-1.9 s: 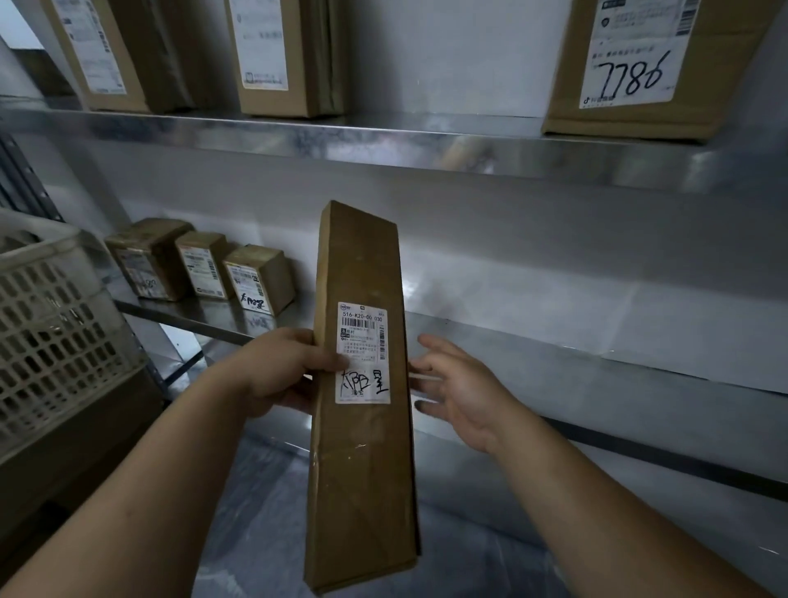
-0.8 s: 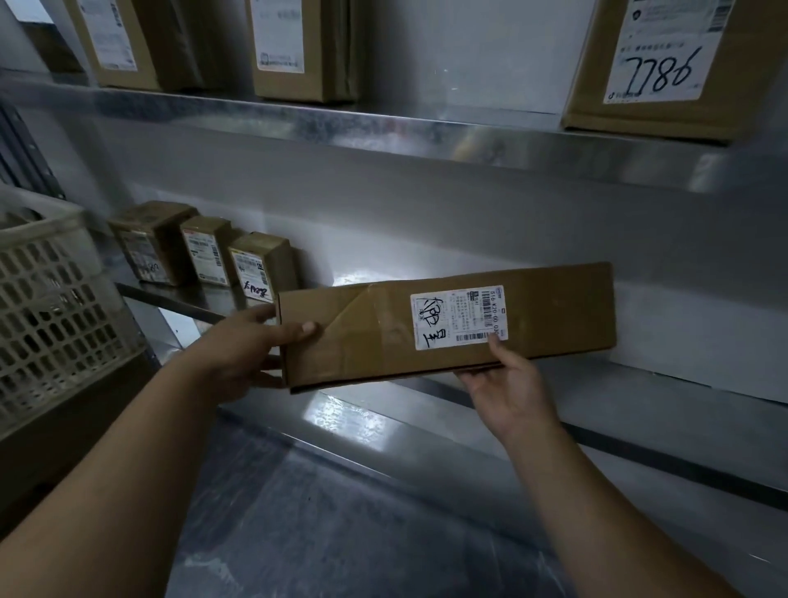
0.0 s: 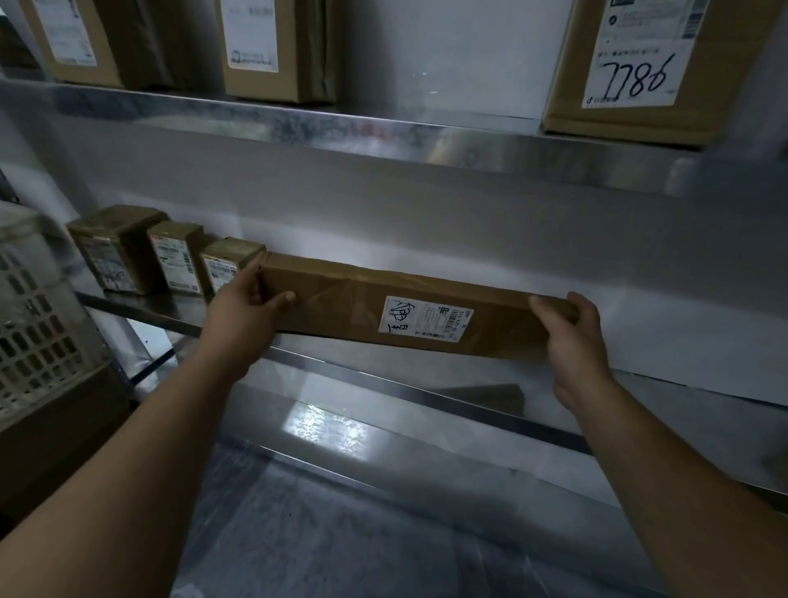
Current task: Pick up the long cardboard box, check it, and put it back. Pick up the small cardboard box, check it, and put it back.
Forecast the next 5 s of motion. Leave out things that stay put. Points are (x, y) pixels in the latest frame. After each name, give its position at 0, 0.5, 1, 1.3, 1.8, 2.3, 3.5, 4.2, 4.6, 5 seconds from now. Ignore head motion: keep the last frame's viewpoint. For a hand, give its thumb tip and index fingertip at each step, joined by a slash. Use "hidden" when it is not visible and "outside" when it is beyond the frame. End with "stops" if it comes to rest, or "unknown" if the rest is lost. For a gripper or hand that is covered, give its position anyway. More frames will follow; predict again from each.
long cardboard box: (412, 311) (415, 305) (407, 314) (407, 311) (406, 313) (408, 314) (484, 321) stops
small taped cardboard box: hidden hidden hidden hidden outside outside outside outside outside (666, 388)
left hand: (290, 289)/(272, 254) (300, 280)/(299, 277) (312, 310)/(301, 300) (313, 308)/(299, 298) (332, 311)/(309, 290) (398, 325)/(375, 294) outside outside outside (747, 350)/(681, 323)
right hand: (538, 293)/(567, 288) (512, 297)/(555, 288) (485, 314)/(529, 294) (485, 313)/(530, 294) (513, 319)/(552, 300) (539, 326)/(570, 310) outside outside outside outside

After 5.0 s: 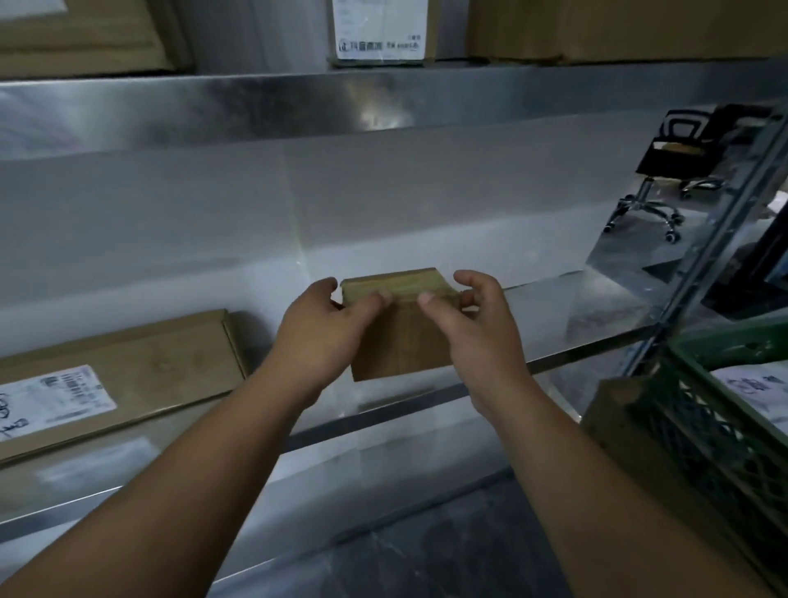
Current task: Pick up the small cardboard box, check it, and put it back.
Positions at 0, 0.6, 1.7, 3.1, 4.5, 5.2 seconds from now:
small taped cardboard box: (400, 323) (389, 306) (401, 324) (396, 326) (386, 328) (408, 307)
left hand: (382, 284)/(344, 274) (383, 324)/(347, 249) (361, 281)/(365, 292) (387, 367)/(367, 278) (344, 346)/(342, 310) (410, 325)/(380, 303)
right hand: (425, 288)/(453, 268) (427, 294)/(438, 279) (407, 325)/(422, 254) (422, 255)/(401, 288) (411, 329)/(433, 285) (442, 274)/(424, 296)

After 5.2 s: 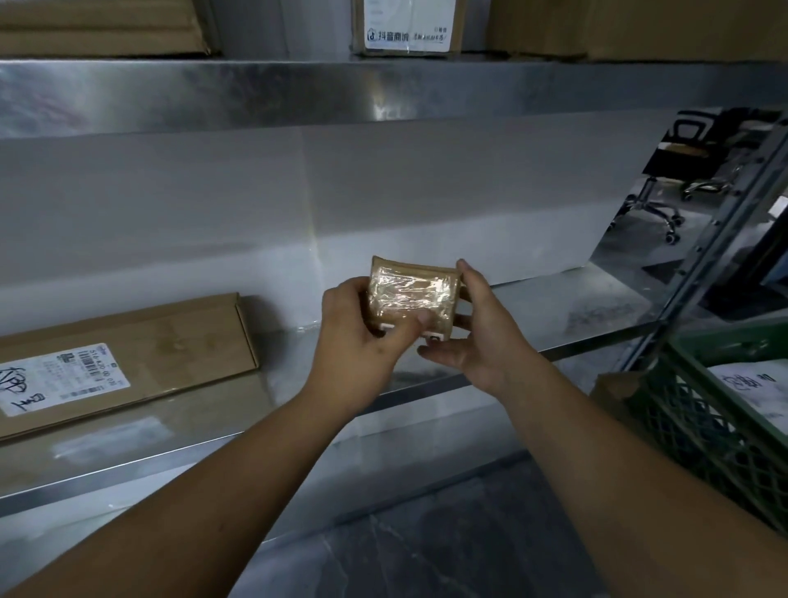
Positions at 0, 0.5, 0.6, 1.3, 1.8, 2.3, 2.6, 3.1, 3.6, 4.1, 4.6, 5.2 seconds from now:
small taped cardboard box: (414, 297) (431, 316) (427, 311) (415, 311) (404, 302) (403, 297) (404, 300) (402, 300) (408, 286) (385, 301) stops
left hand: (423, 313)/(394, 290) (382, 289)/(391, 303) (386, 285)/(387, 310) (394, 357)/(367, 294) (381, 357)/(368, 276) (401, 317)/(352, 262) (352, 281)/(369, 308) (341, 269)/(366, 306) (402, 321)/(376, 274) (393, 301)/(346, 280) (384, 348)/(378, 290) (385, 351)/(358, 263)
right hand: (454, 265)/(434, 286) (464, 284)/(443, 293) (460, 293)/(449, 282) (429, 335)/(453, 261) (403, 294)/(444, 245) (418, 300)/(459, 248) (412, 320)/(453, 246) (423, 307)/(458, 256) (463, 283)/(417, 305) (374, 342)/(433, 251) (411, 349)/(409, 260) (418, 252)/(388, 288)

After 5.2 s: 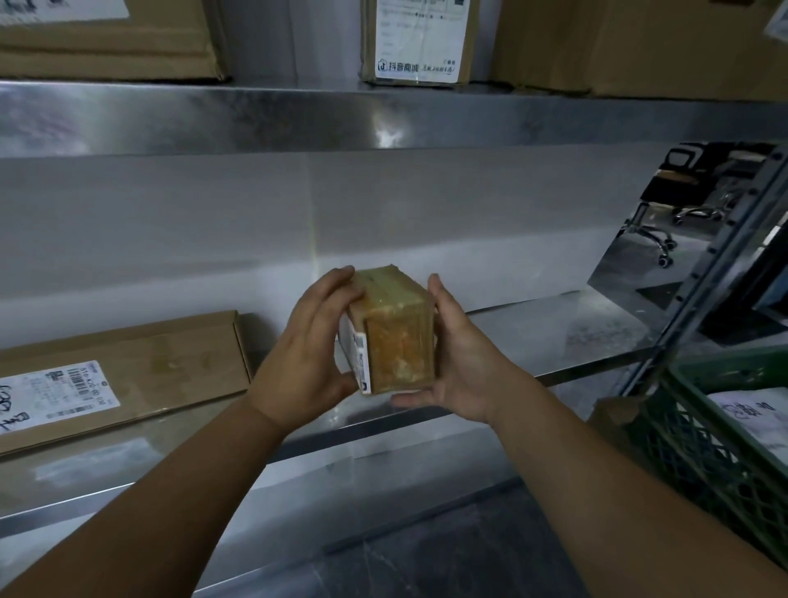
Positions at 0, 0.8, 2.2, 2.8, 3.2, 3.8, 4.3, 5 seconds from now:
small taped cardboard box: (388, 329) (379, 339) (351, 346) (385, 321) (386, 330) (383, 331) (360, 331) (354, 341)
left hand: (385, 374)/(360, 284) (359, 303)/(361, 322) (361, 340)/(339, 271) (337, 325)/(340, 303) (345, 337)/(343, 322) (343, 334)/(343, 324) (331, 336)/(324, 324) (335, 361)/(324, 344)
right hand: (422, 276)/(389, 309) (373, 386)/(391, 279) (386, 370)/(392, 268) (401, 329)/(395, 312) (399, 333)/(404, 309) (398, 332)/(400, 310) (373, 335)/(371, 301) (363, 306)/(363, 309)

